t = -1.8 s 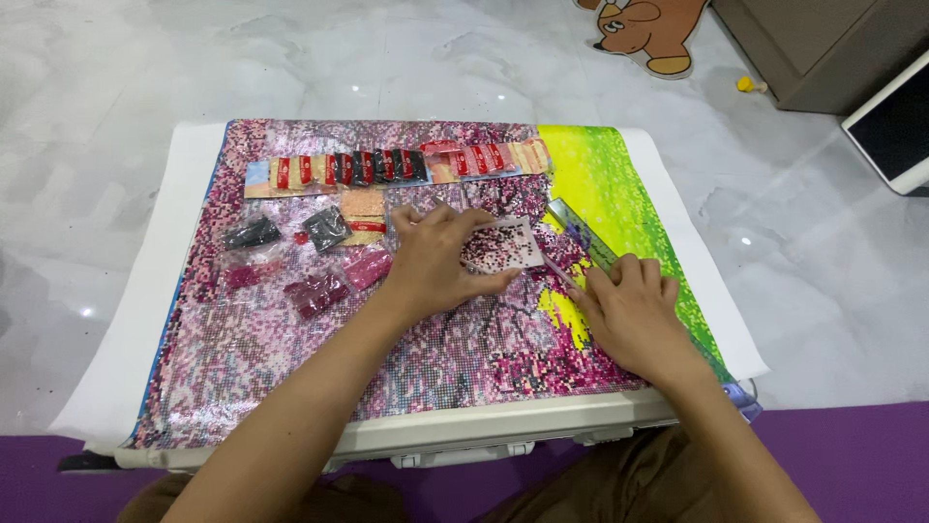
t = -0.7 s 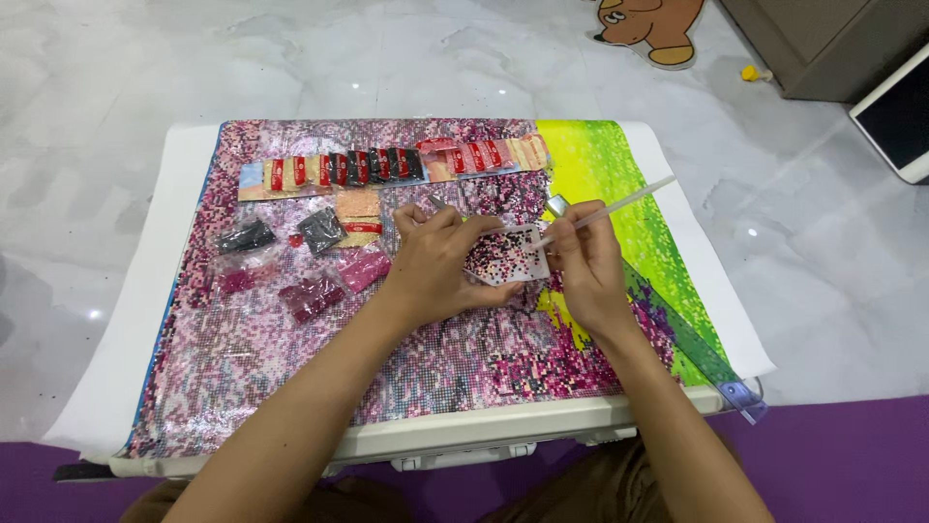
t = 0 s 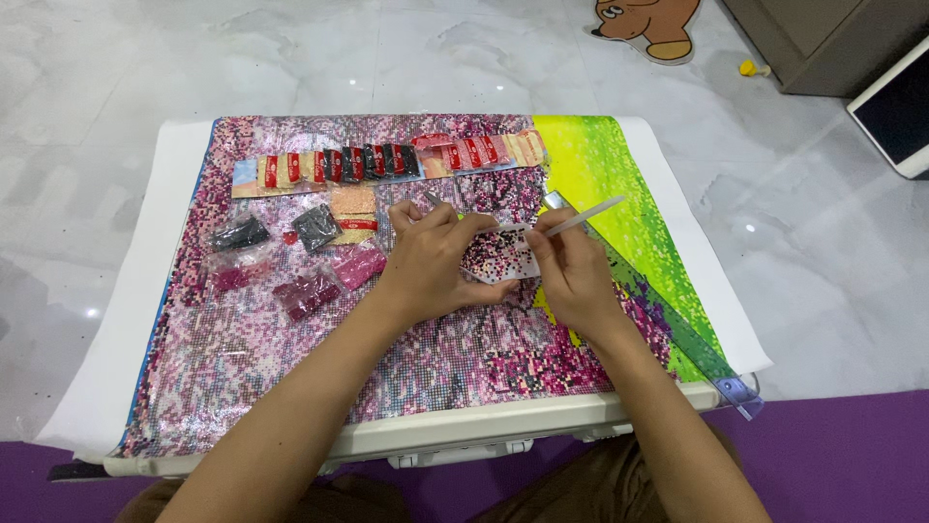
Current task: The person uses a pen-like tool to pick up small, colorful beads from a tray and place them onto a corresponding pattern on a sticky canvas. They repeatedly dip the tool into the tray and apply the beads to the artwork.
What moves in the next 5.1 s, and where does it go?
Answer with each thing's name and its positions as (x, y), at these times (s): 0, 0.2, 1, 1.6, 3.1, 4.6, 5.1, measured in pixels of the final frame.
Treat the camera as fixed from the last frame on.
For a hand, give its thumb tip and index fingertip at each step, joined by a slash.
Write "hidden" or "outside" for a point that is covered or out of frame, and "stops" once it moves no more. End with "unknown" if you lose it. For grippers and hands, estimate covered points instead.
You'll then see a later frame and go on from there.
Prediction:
small white bead tray: (499, 254) (497, 255) (498, 250) (494, 244) (491, 241) (485, 233) (485, 235)
translucent white applicator pen: (576, 219) (561, 228) (620, 242) (601, 275) (570, 284) (572, 267) (572, 267)
transparent blue ruler: (653, 304) (653, 304) (653, 304) (653, 304) (653, 304) (729, 356) (759, 409)
left hand: (514, 286)/(490, 230) (516, 287)/(490, 232) (511, 277)/(484, 223) (507, 272)/(480, 219) (506, 268)/(477, 216) (501, 264)/(474, 203) (503, 266)/(475, 205)
right hand: (534, 230)/(533, 239) (526, 232)/(525, 242) (593, 256)/(582, 272) (565, 297)/(561, 305) (575, 292)/(600, 318) (663, 338)/(641, 301) (675, 391)/(626, 364)

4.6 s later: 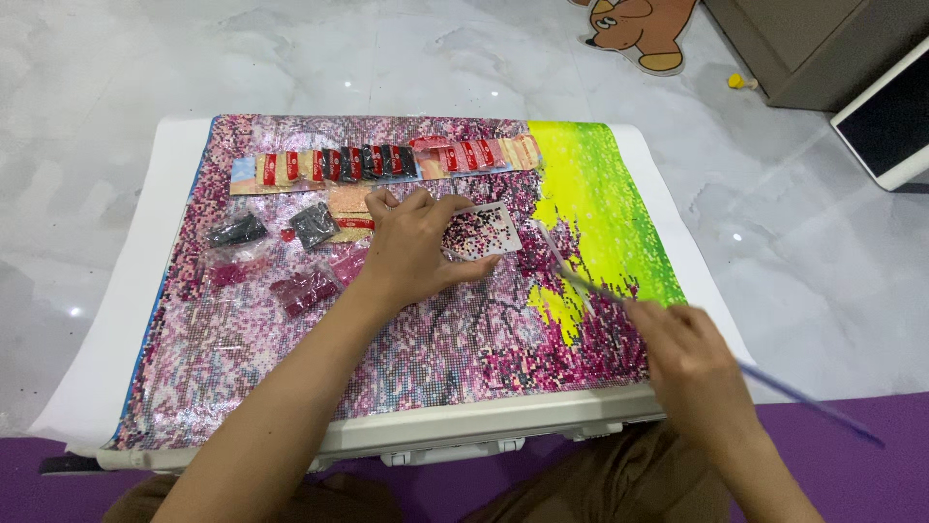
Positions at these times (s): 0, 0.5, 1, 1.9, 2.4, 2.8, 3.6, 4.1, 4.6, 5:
small white bead tray: (480, 232) (481, 234) (480, 235) (485, 238) (487, 246) (485, 247) (491, 249) (494, 250) (489, 242) (485, 237)
translucent white applicator pen: (565, 266) (565, 266) (565, 266) (565, 266) (553, 188) (550, 196) (561, 194) (618, 208) (607, 236) (588, 271)
transparent blue ruler: (714, 353) (741, 405) (663, 306) (652, 309) stops
left hand: (496, 264)/(470, 203) (498, 265)/(472, 206) (495, 262)/(468, 208) (498, 267)/(475, 210) (501, 278)/(473, 216) (503, 277)/(480, 221) (507, 283)/(481, 225) (507, 281)/(484, 225) (501, 272)/(476, 216) (495, 264)/(472, 215)
right hand: (652, 338)/(631, 301) (663, 389)/(616, 362) (620, 285)/(591, 255) (571, 272)/(579, 287) (527, 193)/(516, 212) (525, 208)/(512, 223) (544, 203)/(522, 217) (589, 215)/(571, 229) (578, 249)/(560, 268) (575, 278)/(558, 297)

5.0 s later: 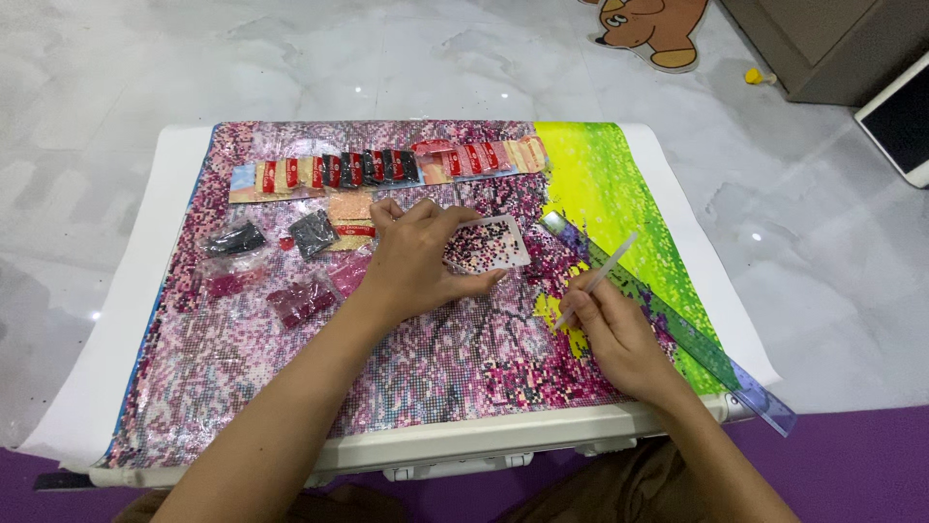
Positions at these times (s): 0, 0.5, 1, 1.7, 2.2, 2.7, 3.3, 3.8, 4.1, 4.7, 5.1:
translucent white applicator pen: (595, 280) (589, 283) (586, 285) (562, 281) (562, 292) (562, 292) (562, 292) (562, 292) (562, 292) (577, 205) (581, 218)
transparent blue ruler: (663, 320) (663, 320) (663, 320) (663, 320) (663, 320) (699, 321) (744, 405) (670, 319) stops
left hand: (497, 274)/(473, 222) (496, 270)/(474, 217) (498, 270)/(473, 216) (498, 270)/(473, 215) (497, 269)/(472, 214) (490, 260)/(461, 204) (497, 270)/(472, 208) (493, 262)/(463, 210) (505, 282)/(481, 219) (504, 281)/(480, 221) (510, 293)/(484, 233)
right hand: (582, 288)/(564, 307) (575, 292)/(560, 309) (573, 294)/(559, 309) (575, 283)/(583, 318) (597, 276)/(605, 254) (636, 292)/(614, 254) (669, 385)/(628, 346) (613, 297)/(586, 255) (575, 312)/(602, 324) (597, 242)/(590, 255) (527, 233)/(516, 239)

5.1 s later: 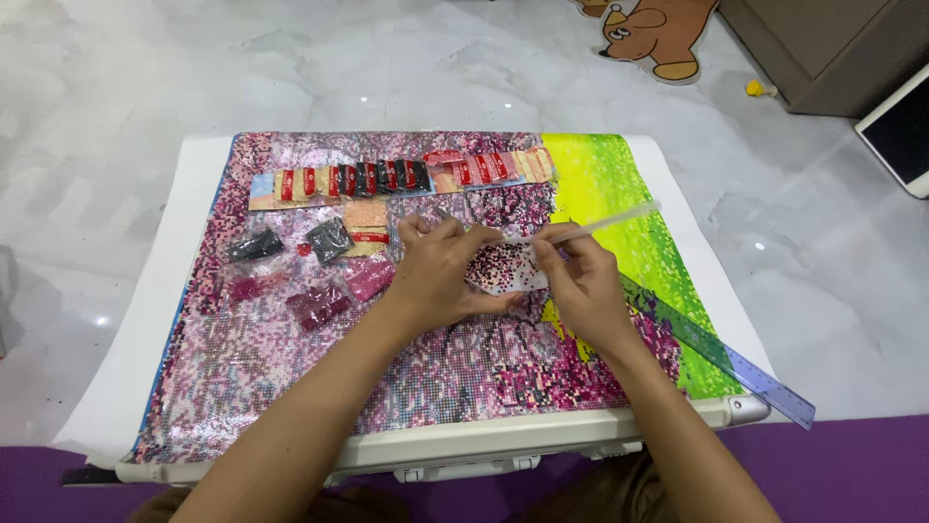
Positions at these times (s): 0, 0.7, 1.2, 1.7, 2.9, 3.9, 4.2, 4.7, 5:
translucent white applicator pen: (592, 227) (563, 234) (602, 222) (606, 286) (594, 294) (590, 293) (590, 291) (574, 292) (577, 296)
left hand: (522, 298)/(498, 239) (519, 300)/(496, 245) (520, 297)/(497, 243) (515, 286)/(490, 232) stops
right hand: (540, 240)/(528, 246) (524, 252)/(514, 260) (552, 252)/(533, 259) (571, 318)/(559, 320) (567, 323)/(553, 322) (564, 323)/(549, 320) (564, 322)/(548, 321) (580, 313)/(599, 333) (617, 289)/(626, 283)

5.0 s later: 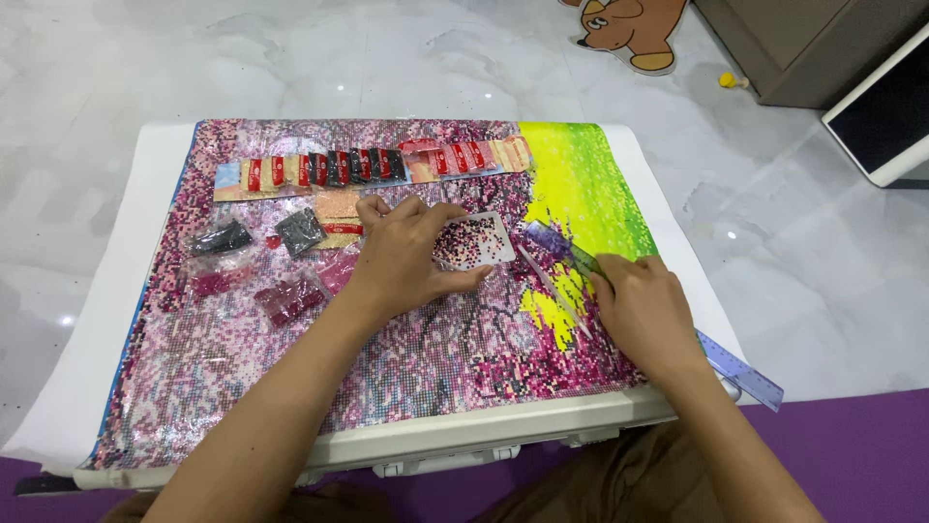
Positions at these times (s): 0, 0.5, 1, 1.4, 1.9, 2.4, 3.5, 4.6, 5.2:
small white bead tray: (472, 241) (469, 237) (469, 234) (470, 237) (467, 234) (476, 245) (481, 248) (489, 268) (491, 270)
translucent white applicator pen: (555, 288) (555, 288) (555, 288) (555, 288) (555, 288) (583, 262) (624, 209) (568, 215) (579, 205)
transparent blue ruler: (652, 312) (665, 305) (714, 394) (694, 355) (647, 320) stops
left hand: (491, 270)/(461, 216) (486, 268)/(460, 213) (485, 269)/(459, 206) (484, 263)/(457, 213) (487, 262)/(455, 208) (490, 275)/(464, 219) (494, 283)/(471, 219) (503, 297)/(484, 240) (502, 298)/(485, 242)
right hand: (593, 278)/(602, 272) (612, 278)/(601, 254) (656, 381)/(592, 341) (636, 319)/(608, 287) (575, 286)/(586, 289) (584, 268)/(586, 286) (597, 210)/(572, 215) (537, 222)/(525, 236) (544, 211)/(527, 225)

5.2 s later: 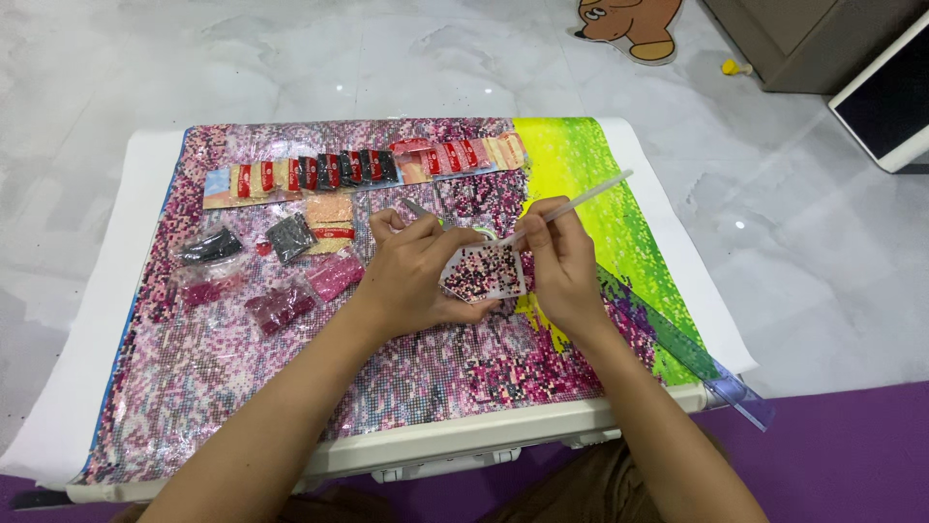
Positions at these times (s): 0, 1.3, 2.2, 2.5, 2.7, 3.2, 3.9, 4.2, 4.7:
small white bead tray: (483, 273) (480, 270) (473, 252) stops
translucent white applicator pen: (569, 205) (593, 206) (564, 284) (563, 286) (562, 286) (554, 295) (564, 290) (563, 292) (594, 253)
left hand: (495, 301)/(476, 244) (494, 302)/(473, 243) (488, 284)/(462, 226) (484, 283)/(461, 227) (485, 282)/(461, 227) (487, 282)/(461, 227) (486, 279)/(458, 226) stops
right hand: (535, 212)/(519, 226) (557, 220)/(536, 237) (545, 296)/(527, 304) (545, 296)/(526, 306) (544, 298)/(527, 307) (536, 309)/(520, 315) (542, 307)/(522, 312) (542, 306)/(522, 311) (572, 277)/(554, 301)

